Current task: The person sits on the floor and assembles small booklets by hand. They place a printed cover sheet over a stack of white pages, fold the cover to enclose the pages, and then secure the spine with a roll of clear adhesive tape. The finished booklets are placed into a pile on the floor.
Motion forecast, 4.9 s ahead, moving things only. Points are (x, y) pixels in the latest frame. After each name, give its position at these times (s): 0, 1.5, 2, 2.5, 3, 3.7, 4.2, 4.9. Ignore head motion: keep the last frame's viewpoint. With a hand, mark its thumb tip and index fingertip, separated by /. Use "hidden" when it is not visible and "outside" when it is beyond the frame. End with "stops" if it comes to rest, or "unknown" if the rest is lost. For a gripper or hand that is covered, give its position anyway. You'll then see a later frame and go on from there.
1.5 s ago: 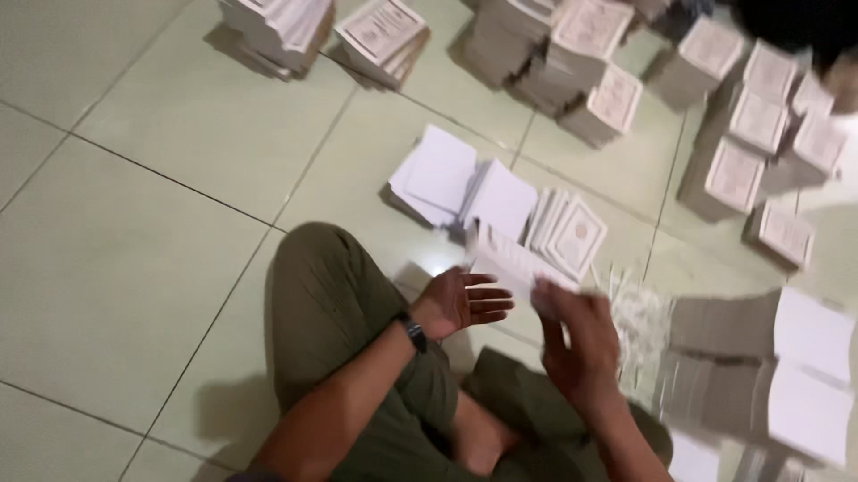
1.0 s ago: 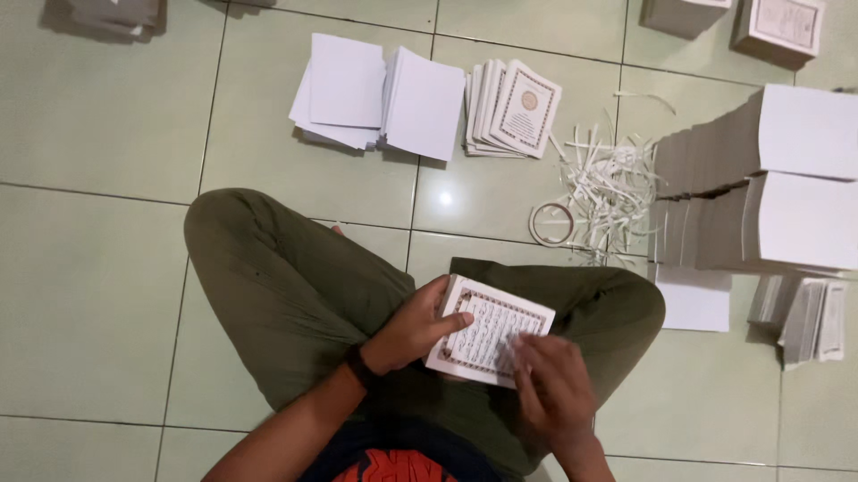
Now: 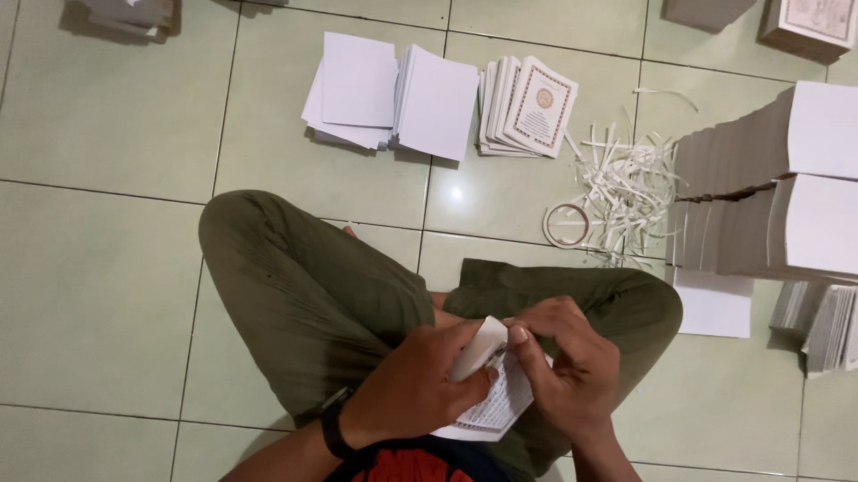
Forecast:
booklet with bordered Arabic text page: (485, 382) (477, 392) (483, 379) (462, 313) (476, 302) (461, 246) stops
thin roll of tape: (566, 224) (566, 224) (566, 224) (566, 224) (566, 224) (561, 224) (526, 242) (516, 237)
white tape backing strip: hidden hidden (644, 358) (741, 454) (622, 441) (622, 441) (622, 441) hidden
left hand: (494, 370)/(477, 371) (481, 380)/(462, 382) (459, 358)/(471, 347) (429, 283)/(444, 267) (444, 267)/(442, 247) (426, 221)/(417, 211) (490, 252)/(500, 232) (484, 227)/(487, 222)
right hand: (513, 330)/(514, 331) (505, 350)/(511, 350) (734, 345)/(751, 333) (760, 458)/(768, 421) (535, 306)/(547, 273) (542, 233)/(551, 229) (514, 268)/(518, 260) (514, 247)/(518, 240)

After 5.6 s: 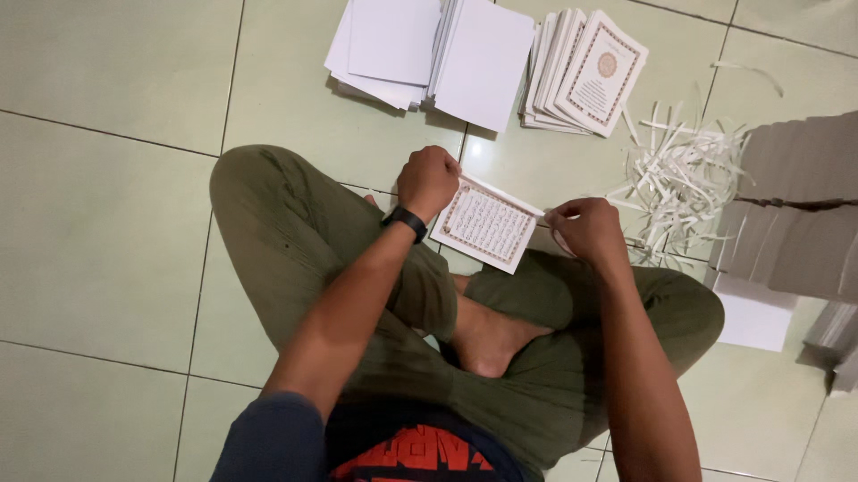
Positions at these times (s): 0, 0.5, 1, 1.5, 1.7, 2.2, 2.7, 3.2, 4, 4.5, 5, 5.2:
booklet with bordered Arabic text page: (485, 224) (485, 224) (485, 224) (485, 224) (485, 224) (485, 224) (485, 224) (493, 232) (490, 229) (490, 232) (478, 244) (478, 244)
thin roll of tape: (563, 234) (565, 241) (565, 242) (563, 243) (561, 242) (560, 241) (557, 244) (553, 245) (551, 244) (546, 245) (567, 234) (575, 249)
left hand: (452, 169)/(456, 176) (452, 172)/(455, 179) (453, 172)/(456, 178) (453, 171)/(456, 178) (453, 171)/(457, 178) (457, 172)/(455, 178) (461, 174)/(453, 183) (510, 193)/(465, 163) (484, 173)/(492, 168) (543, 211)/(534, 212) (558, 227)/(558, 209) (562, 243)/(559, 216)
right hand: (553, 220)/(552, 220) (545, 218)/(545, 219) (545, 215)/(546, 215) (545, 216)/(546, 215) (545, 215)/(545, 216) (546, 215)/(546, 216) (547, 217)/(548, 219) (547, 219)/(548, 219) (548, 218)/(547, 217) (547, 221)/(547, 217) (601, 204)/(599, 199) (646, 233)/(616, 216)

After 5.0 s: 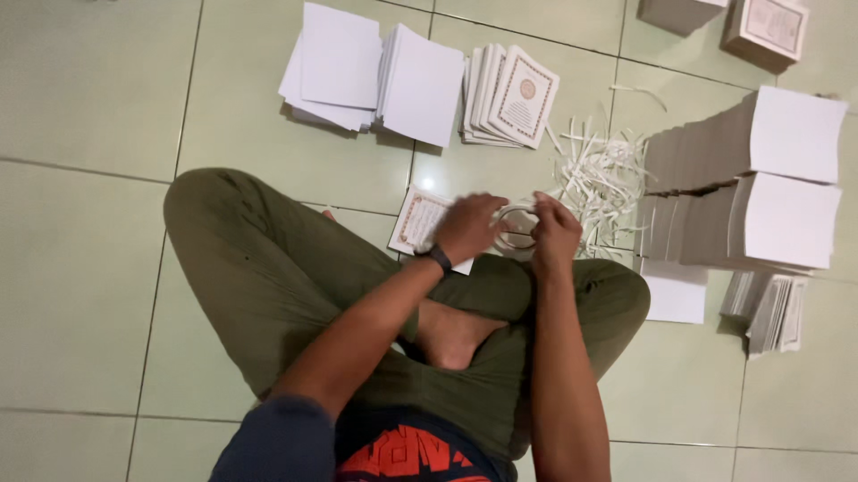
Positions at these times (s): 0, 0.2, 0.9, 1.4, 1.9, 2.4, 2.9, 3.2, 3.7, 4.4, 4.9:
booklet with bordered Arabic text page: (432, 229) (432, 229) (432, 229) (432, 229) (434, 221) (419, 225) (413, 227) (415, 230) (419, 229) (426, 230) (430, 232)
thin roll of tape: (516, 228) (523, 236) (529, 227) (533, 215) (559, 198) stops
left hand: (507, 219)/(505, 204) (511, 229)/(506, 205) (527, 249)/(525, 248) (458, 208)/(463, 198) (416, 195)/(409, 189) (406, 192)/(406, 195) (396, 187)/(395, 194) stops
right hand: (541, 197)/(539, 194) (579, 214)/(554, 203) (580, 225)/(556, 202) (554, 213)/(560, 201) (496, 203)/(493, 195) (415, 183)/(412, 181) (413, 187)/(419, 188) stops

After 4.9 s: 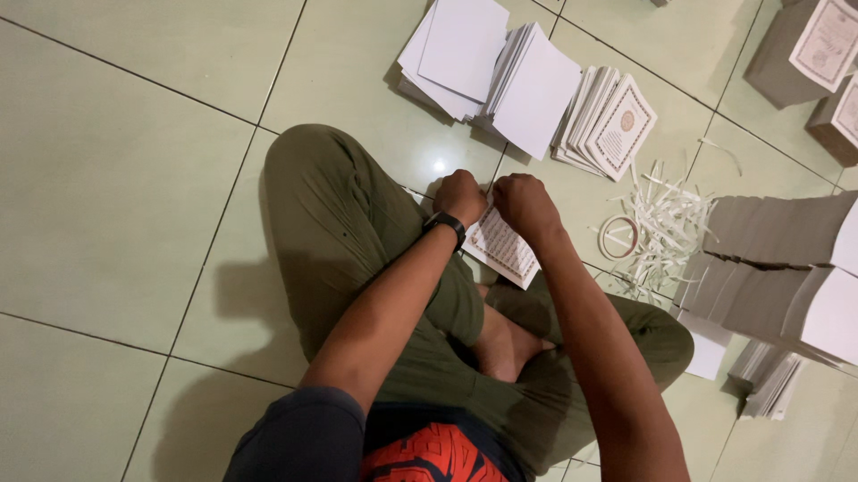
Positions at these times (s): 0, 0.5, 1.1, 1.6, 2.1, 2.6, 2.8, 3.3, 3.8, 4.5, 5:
folded white sheet with gold print inside: (463, 47) (463, 47) (463, 47) (463, 47) (463, 47) (463, 47) (463, 47) (458, 59) (463, 53) (470, 39) (464, 22)
white tape backing strip: hidden hidden hidden hidden (534, 204) (703, 251) hidden hidden hidden hidden hidden
left hand: (480, 195)/(474, 197) (477, 195)/(475, 200) (478, 196)/(475, 200) (479, 198)/(474, 200) (478, 197)/(476, 200) (473, 172)/(481, 178) (466, 100)/(447, 124) (422, 87)/(397, 82) (418, 86)/(388, 77) (465, 87)/(470, 51) (438, 16)/(435, 13)
right hand: (497, 197)/(500, 199) (495, 194)/(502, 195) (494, 192)/(502, 195) (497, 193)/(504, 197) (561, 196)/(555, 192) (719, 255)/(720, 249) (704, 249)/(693, 244) (680, 245)/(680, 244) (675, 256)/(678, 252) (659, 254)/(659, 251) (673, 249)/(677, 243)

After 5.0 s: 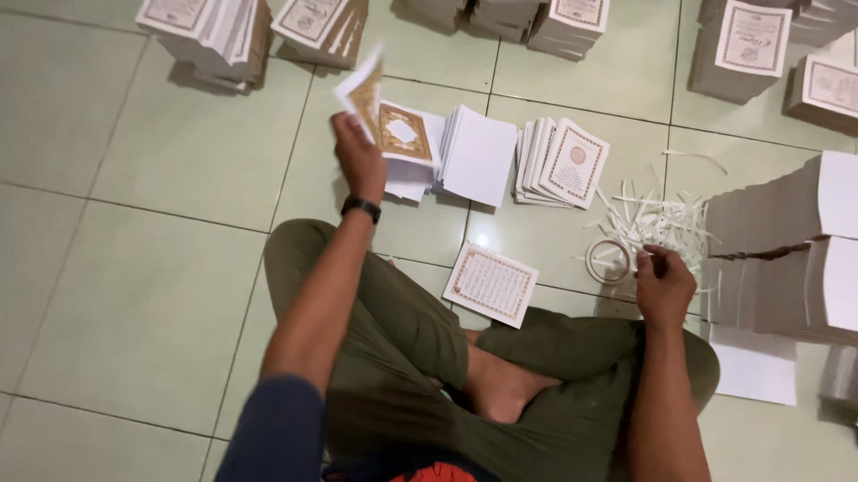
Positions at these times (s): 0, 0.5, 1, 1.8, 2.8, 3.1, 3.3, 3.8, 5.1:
folded white sheet with gold print inside: (385, 120) (494, 243) (557, 318) (560, 360) (500, 285) (506, 281) (504, 282) (507, 276) (505, 267)
left hand: (354, 123)/(357, 121) (408, 255)/(425, 254) (510, 314)/(503, 269) (520, 395)/(533, 367) (472, 266)/(461, 261) (478, 268)/(467, 260) (477, 260)/(467, 255) (468, 255)/(465, 255) (467, 248)/(464, 244)
right hand: (643, 255)/(647, 249) (535, 301)/(564, 283) (607, 352)/(633, 326) (639, 371)/(626, 351) (526, 279)/(535, 273) (533, 271)/(542, 264) (535, 278)/(546, 267) (537, 278)/(549, 269) (541, 269)/(547, 262)

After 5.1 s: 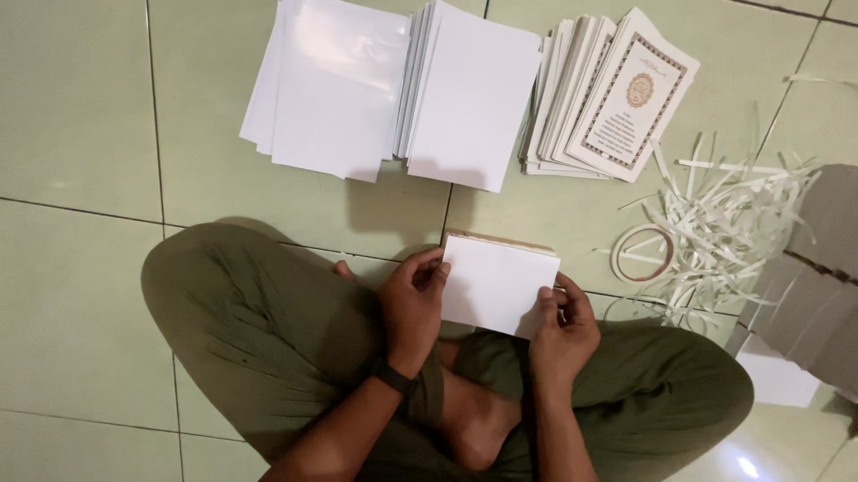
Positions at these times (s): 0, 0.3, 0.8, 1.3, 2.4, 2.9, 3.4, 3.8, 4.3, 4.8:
left hand: (445, 264)/(441, 251) (446, 263)/(441, 251) (444, 263)/(442, 245) (445, 263)/(445, 247) (447, 261)/(443, 245) (446, 262)/(442, 244) (444, 263)/(442, 244) (444, 263)/(443, 244) (467, 248)/(444, 239) (476, 256)/(447, 257)
right hand: (548, 290)/(558, 277) (548, 289)/(560, 276) (549, 288)/(555, 274) (551, 289)/(556, 274) (548, 285)/(560, 270) (549, 285)/(558, 269) (548, 285)/(557, 269) (546, 286)/(556, 269) (524, 266)/(565, 262) (502, 252)/(555, 261)

